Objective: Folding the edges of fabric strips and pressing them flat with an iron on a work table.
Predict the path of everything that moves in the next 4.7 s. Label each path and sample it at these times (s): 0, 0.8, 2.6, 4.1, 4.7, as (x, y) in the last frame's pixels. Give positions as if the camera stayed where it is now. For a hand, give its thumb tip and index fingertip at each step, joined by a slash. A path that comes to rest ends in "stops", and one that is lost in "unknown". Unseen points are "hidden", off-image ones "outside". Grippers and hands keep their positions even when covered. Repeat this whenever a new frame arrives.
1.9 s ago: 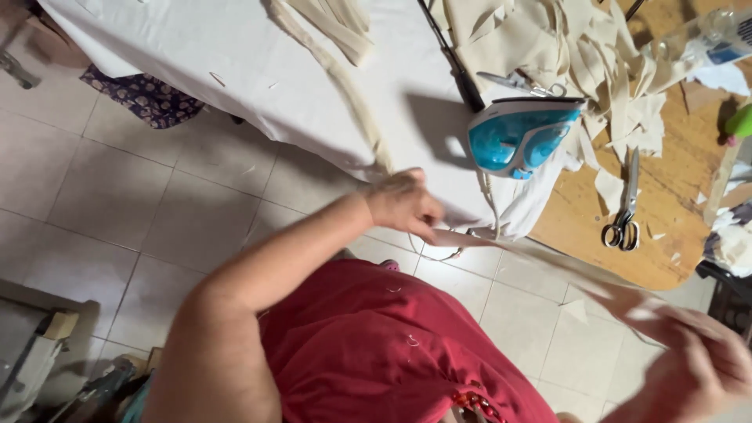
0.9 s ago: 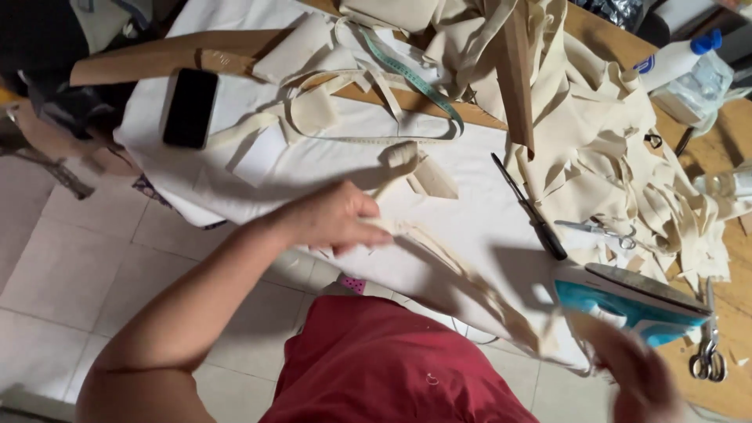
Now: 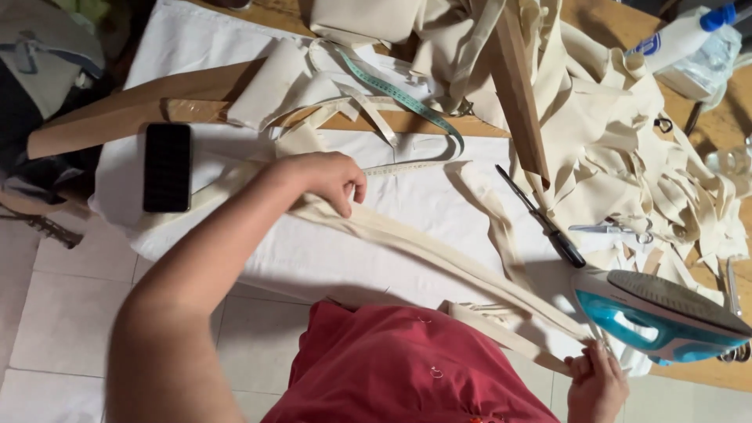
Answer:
wide folded beige fabric strip: (405, 239) (376, 224) stops
long white fabric strip: hidden (401, 122) (446, 316) (464, 299) (471, 298)
left hand: (347, 211)/(358, 203) (428, 76)/(419, 77) (332, 251)/(337, 242) (404, 315)/(399, 305) (410, 285)/(388, 278)
right hand: (587, 349)/(585, 350) (509, 284)/(509, 280) unknown

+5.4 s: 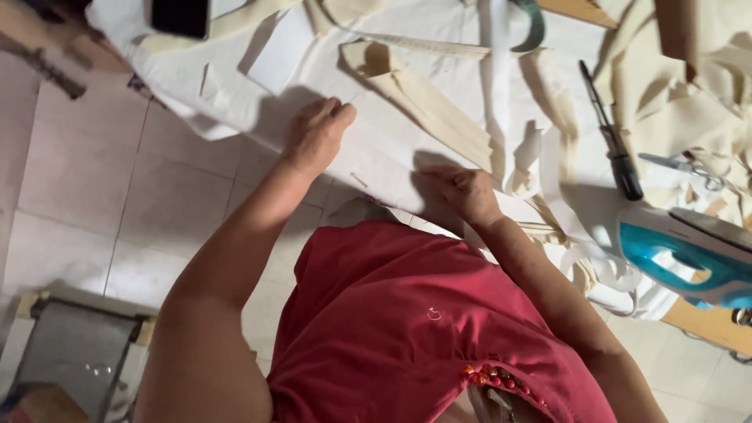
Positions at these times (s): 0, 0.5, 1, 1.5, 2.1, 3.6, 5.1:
long white fabric strip: (394, 153) (395, 148) (402, 143) (378, 138) (364, 133) (426, 154) (429, 156)
left hand: (353, 116)/(343, 124) (363, 117)/(355, 125) (394, 192)/(386, 137) (369, 157)/(366, 130) (350, 132)/(348, 126) (398, 162)/(407, 137) (350, 123)/(350, 123)
right hand: (434, 179)/(429, 172) (434, 176)/(430, 166) (432, 185)/(429, 174) (384, 149)/(393, 141) (374, 144)/(380, 150) (437, 172)/(443, 147) (550, 264)/(563, 231)

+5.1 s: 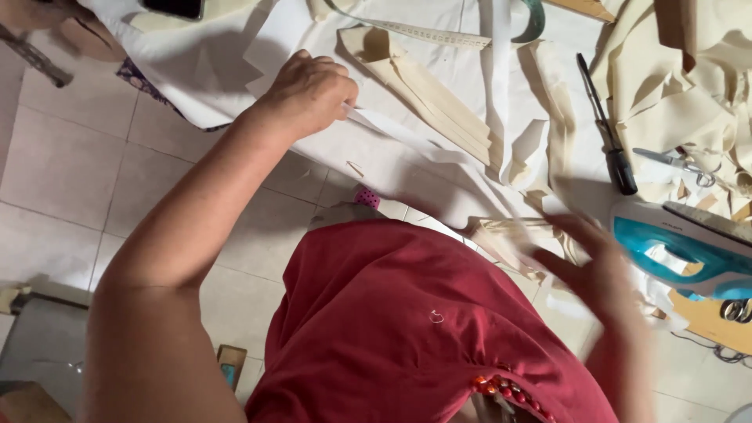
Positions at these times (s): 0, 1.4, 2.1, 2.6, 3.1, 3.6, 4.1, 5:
long white fabric strip: (423, 147) (519, 172) (530, 174) (518, 175) (395, 135) (369, 121) (379, 119) (388, 123)
left hand: (343, 112)/(344, 112) (472, 157)/(445, 145) (467, 172)/(442, 147) (453, 169)/(427, 144) (351, 104)/(344, 103) (350, 96)/(334, 87) (367, 107)/(363, 106) (378, 131)/(375, 108)
right hand: (542, 258)/(554, 226) (572, 198)/(576, 171) (593, 204)/(596, 191) (575, 201)/(585, 192) (432, 155)/(432, 148) (425, 155)/(390, 136) (419, 158)/(392, 139) (425, 164)/(387, 139)

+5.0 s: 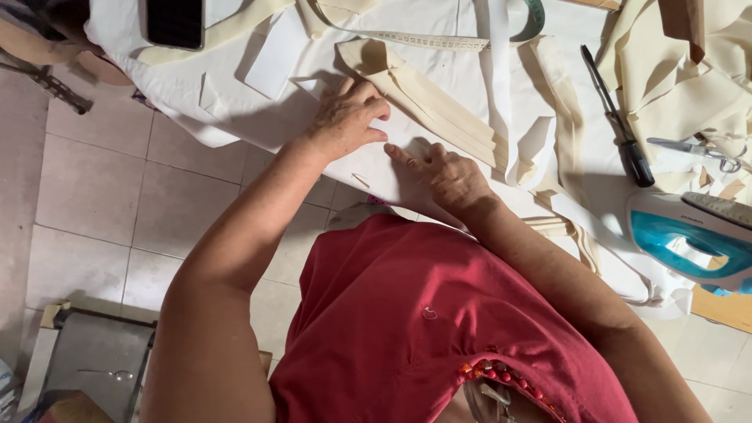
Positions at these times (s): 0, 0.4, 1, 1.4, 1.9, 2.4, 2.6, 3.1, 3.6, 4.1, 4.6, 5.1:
long white fabric strip: (394, 134) (396, 131) (396, 134) (397, 134) (399, 133) (406, 140) (432, 160) (450, 173) (462, 184) (459, 187) stops
left hand: (384, 143)/(380, 121) (380, 140)/(374, 117) (380, 141)/(375, 117) (380, 135)/(374, 123) (381, 131)/(375, 122) (393, 153)/(390, 148) (406, 197)/(413, 153) (412, 223)/(424, 163) (422, 232)/(430, 159) (418, 231)/(426, 169) (409, 234)/(438, 176) (417, 237)/(439, 172)
right hand: (434, 172)/(394, 151) (436, 168)/(395, 150) (436, 167)/(394, 151) (433, 177)/(416, 163) (434, 177)/(396, 151) (440, 179)/(415, 159) (460, 186)/(455, 171) (497, 222)/(500, 196) (505, 216)/(506, 206) (496, 224)/(500, 219) (492, 214)/(500, 216) (489, 219)/(479, 195)

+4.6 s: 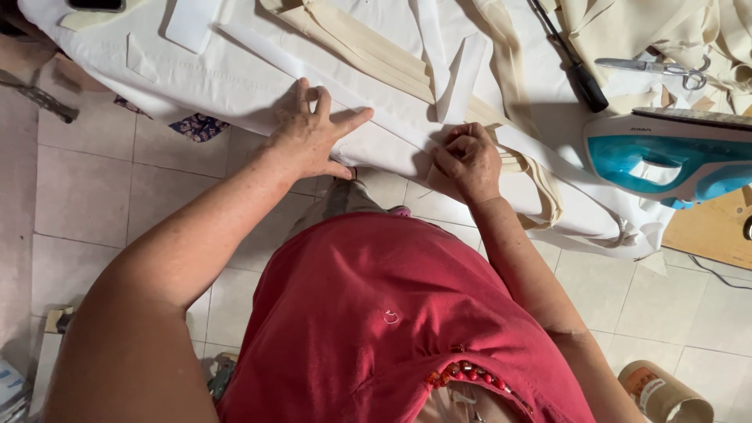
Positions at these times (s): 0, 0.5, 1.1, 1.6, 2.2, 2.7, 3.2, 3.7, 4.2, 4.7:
long beige fabric strip: (529, 168) (529, 168) (529, 168) (529, 168) (529, 168) (529, 168) (529, 168) (514, 142) (526, 38) (515, 62)
long white fabric strip: (394, 121) (387, 123) (387, 113) (382, 118) (382, 120) (419, 134) (458, 154) (451, 134) (435, 123) (410, 144)
left hand: (349, 177)/(368, 110) (355, 178)/(371, 107) (360, 175)/(373, 104) (345, 184)/(368, 116) (347, 173)/(353, 113) (407, 141)/(402, 123) (419, 140)/(421, 132) (404, 131)/(403, 123) (377, 115)/(369, 112) (362, 129)/(349, 123)
right hand: (435, 150)/(445, 152) (430, 154)/(412, 124) (414, 161)/(383, 120) (423, 170)/(400, 135) (441, 174)/(423, 153) (443, 171)/(433, 158) (497, 178)/(508, 132) (535, 146)/(538, 148) (511, 150)/(517, 95) (461, 163)/(465, 160)

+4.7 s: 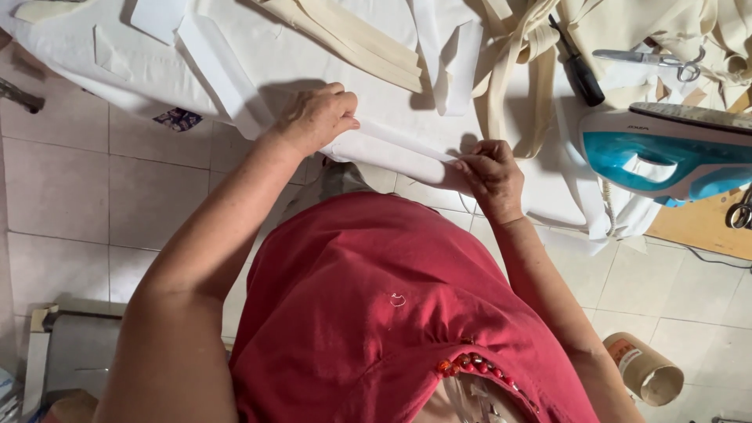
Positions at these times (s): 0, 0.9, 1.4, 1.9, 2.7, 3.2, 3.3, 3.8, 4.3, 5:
long white fabric strip: (405, 142) (396, 139) (396, 137) (401, 138) (447, 154) (442, 153) (445, 154) (441, 155) (454, 160) (394, 134)
left hand: (355, 127)/(342, 121) (345, 131)/(384, 139) (339, 124)/(392, 140) (352, 131)/(392, 143) (425, 159)/(429, 138) (429, 146)/(422, 139) (425, 148)/(432, 138) (421, 142)/(424, 155) (413, 141)/(425, 152) (346, 136)/(346, 141)
right hand: (458, 162)/(462, 158) (446, 162)/(403, 147) (442, 164)/(398, 143) (446, 171)/(412, 155) (459, 172)/(462, 152) (456, 162)/(468, 157) (457, 162)/(468, 155) (455, 167)/(448, 167) (496, 174)/(494, 177) (436, 156)/(433, 156)

